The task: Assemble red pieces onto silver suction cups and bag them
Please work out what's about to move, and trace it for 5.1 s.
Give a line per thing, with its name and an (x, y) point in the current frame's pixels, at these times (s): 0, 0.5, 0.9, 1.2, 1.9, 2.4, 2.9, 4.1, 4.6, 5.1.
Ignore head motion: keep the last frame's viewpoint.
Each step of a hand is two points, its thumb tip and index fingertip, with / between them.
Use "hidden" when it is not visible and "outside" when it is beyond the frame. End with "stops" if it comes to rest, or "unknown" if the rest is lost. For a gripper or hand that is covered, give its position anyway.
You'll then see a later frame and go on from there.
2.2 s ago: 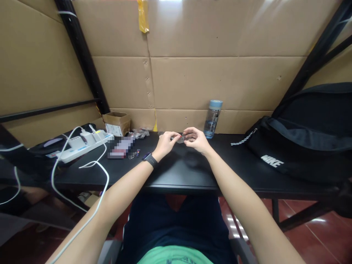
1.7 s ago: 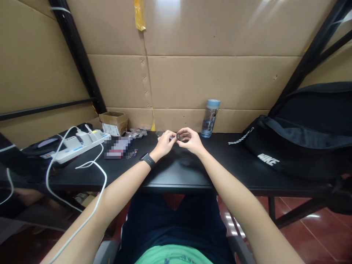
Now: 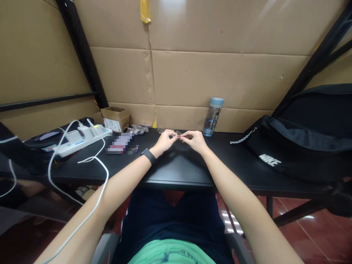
silver suction cup: (179, 136) (178, 141) (182, 143) (183, 146) (184, 152) (182, 155) stops
small red piece: hidden (179, 143) (181, 143) (183, 144) (185, 147) (182, 152) stops
silver suction cup: hidden hidden hidden hidden (199, 143) (199, 142) (198, 143) (185, 137) (185, 137) (182, 135)
left hand: (178, 136)/(178, 138) (175, 135)/(178, 135) (182, 145)/(182, 143) (182, 146)/(182, 145) (184, 149)/(184, 148) (173, 144)/(180, 139) unknown
right hand: (180, 138)/(180, 138) (181, 141)/(181, 142) (182, 143)/(183, 143) (185, 141)/(185, 142) (199, 142)/(196, 137) (199, 146)/(196, 143) (199, 145)/(197, 142) (187, 140)/(185, 130) (186, 140)/(185, 132) (184, 141)/(183, 133)

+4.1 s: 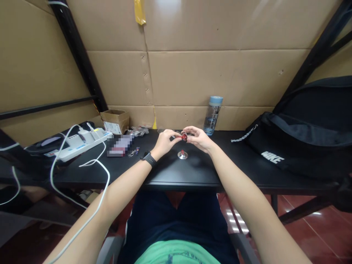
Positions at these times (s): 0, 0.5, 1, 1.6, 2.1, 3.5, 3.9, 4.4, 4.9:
silver suction cup: (183, 155) (183, 155) (183, 155) (183, 155) (183, 155) (183, 155) (183, 156) (184, 146) (180, 144)
small red piece: (183, 152) (183, 152) (183, 152) (183, 152) (183, 152) (183, 152) (183, 153) (181, 145) (178, 144)
silver suction cup: (184, 136) (184, 137) (181, 135) (180, 136) (179, 138) (193, 136) (191, 144) (189, 146) (182, 144)
small red piece: (183, 137) (183, 137) (180, 136) (180, 137) (181, 137) (195, 134) (192, 141) (191, 144) (184, 144)
left hand: (181, 138)/(181, 138) (183, 139)/(183, 138) (181, 138)/(181, 140) (179, 137)/(178, 140) (182, 139)/(181, 142) (179, 143)/(179, 139) (185, 153)/(184, 151) (181, 145)/(181, 146) (179, 145)/(177, 145)
right hand: (187, 140)/(185, 130) (185, 140)/(184, 131) (183, 141)/(183, 133) (182, 140)/(181, 135) (182, 139)/(181, 137) (194, 132)/(194, 133) (191, 140)/(191, 136) (191, 142)/(190, 138) (187, 147)/(185, 142)

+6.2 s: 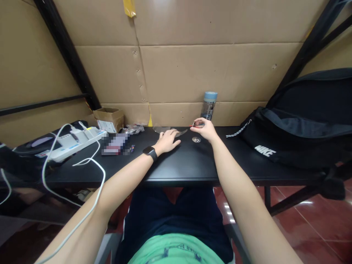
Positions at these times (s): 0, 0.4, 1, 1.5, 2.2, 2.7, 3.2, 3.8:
silver suction cup: (197, 124) (193, 133) (188, 138) hidden hidden hidden hidden hidden
silver suction cup: (200, 124) (195, 133) (190, 137) hidden hidden hidden hidden hidden
small clear plastic bag: (181, 133) (180, 137) (178, 137) (178, 137) (177, 138) stops
left hand: (179, 141)/(179, 134) (182, 148)/(184, 145) (181, 150)/(185, 147) (181, 150)/(186, 147) (181, 151)/(185, 147) (181, 151)/(185, 148) (181, 153)/(186, 150) (177, 152)/(184, 151)
right hand: (189, 130)/(192, 123) (189, 139)/(189, 135) (186, 145)/(186, 141) (187, 145)/(185, 142) (182, 143)/(185, 141) (182, 142)/(186, 140) stops

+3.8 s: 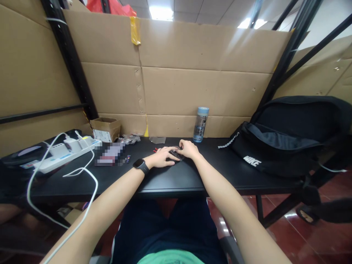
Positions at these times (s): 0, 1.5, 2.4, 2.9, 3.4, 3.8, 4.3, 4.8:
left hand: (173, 162)/(179, 161) (170, 152)/(169, 153) (169, 149)/(167, 154) (172, 150)/(174, 153) (173, 154)/(174, 153) (174, 153)/(172, 153) (171, 146)/(170, 147) (169, 143)/(169, 144)
right hand: (177, 151)/(181, 148) (178, 154)/(177, 152) (179, 152)/(181, 155) (181, 151)/(175, 151) (178, 155)/(174, 153) (175, 153)/(173, 151) (173, 151)/(173, 149) (172, 152)/(172, 148)

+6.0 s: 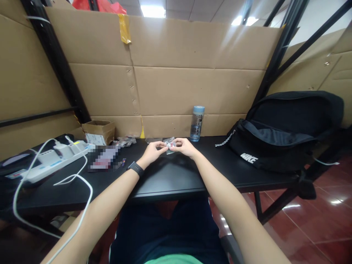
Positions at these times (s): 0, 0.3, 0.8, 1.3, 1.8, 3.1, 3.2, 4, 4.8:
small clear plastic bag: (171, 143) (169, 144) (151, 134) (132, 135) hidden (130, 136) stops
silver suction cup: hidden hidden hidden hidden (188, 147) (186, 150) (186, 150) (186, 150) (174, 148)
small red piece: hidden hidden hidden hidden hidden (156, 151) (157, 149) (160, 150) (163, 150)
left hand: (169, 148)/(168, 147) (168, 148)/(167, 147) (147, 134)/(148, 134) (130, 136)/(130, 137) (140, 136)/(142, 134) (156, 152)/(155, 153) (157, 149)/(157, 150) (161, 149)/(160, 151) (164, 150)/(165, 148)
right hand: (170, 149)/(171, 145) (170, 150)/(171, 145) (173, 146)/(173, 142) (177, 144)/(176, 141) (187, 152)/(184, 145) (188, 153)/(184, 146) (188, 154)/(184, 146) (188, 150)/(183, 147) (173, 153)/(171, 145)

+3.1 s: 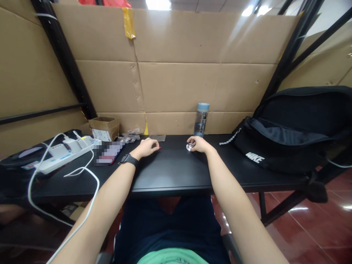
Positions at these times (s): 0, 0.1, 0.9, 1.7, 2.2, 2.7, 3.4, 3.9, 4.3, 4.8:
silver suction cup: (189, 147) (189, 147) (190, 147) (177, 145) (174, 142) (174, 143) (172, 142) stops
small red piece: (159, 148) (160, 146) (163, 147) (166, 147) (171, 143) stops
left hand: (159, 148)/(158, 149) (160, 146)/(160, 147) (165, 146)/(163, 147) (168, 147)/(168, 145) (171, 144)/(171, 144) stops
right hand: (191, 151)/(187, 143) (191, 151)/(187, 144) (192, 148)/(186, 144) (176, 151)/(174, 143) (174, 148)/(173, 137) (174, 149)/(173, 139) (172, 149)/(172, 138) (172, 147)/(174, 141) stops

